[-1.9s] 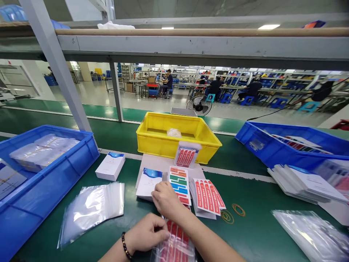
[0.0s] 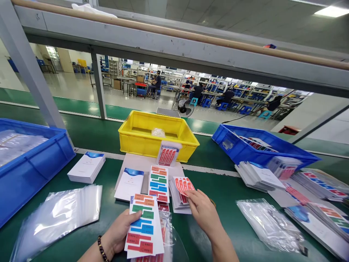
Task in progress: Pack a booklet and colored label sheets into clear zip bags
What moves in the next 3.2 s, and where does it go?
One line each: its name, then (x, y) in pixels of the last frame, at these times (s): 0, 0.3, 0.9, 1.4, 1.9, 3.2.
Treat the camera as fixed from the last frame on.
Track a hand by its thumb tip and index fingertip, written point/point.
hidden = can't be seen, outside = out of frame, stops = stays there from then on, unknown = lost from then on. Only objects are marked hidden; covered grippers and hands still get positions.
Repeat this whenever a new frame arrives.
white booklet with blue top: (155, 231) (150, 244) (156, 243) (157, 248) (158, 249) (164, 238)
multicolored label sheet: (142, 223) (140, 229) (141, 240) (143, 245) (144, 248) (153, 231)
red label sheet: (184, 188) (150, 213) (144, 225) (146, 233) (145, 236) (154, 218)
left hand: (145, 211)/(148, 212) (140, 202)/(152, 211) (146, 217)/(152, 215) (148, 223)/(155, 222) (150, 232)/(156, 227) (150, 229)/(149, 237)
right hand: (189, 199)/(181, 195) (160, 224)/(150, 217) (156, 220)/(151, 213) (164, 207)/(161, 208) (161, 209)/(165, 217) (164, 203)/(164, 193)

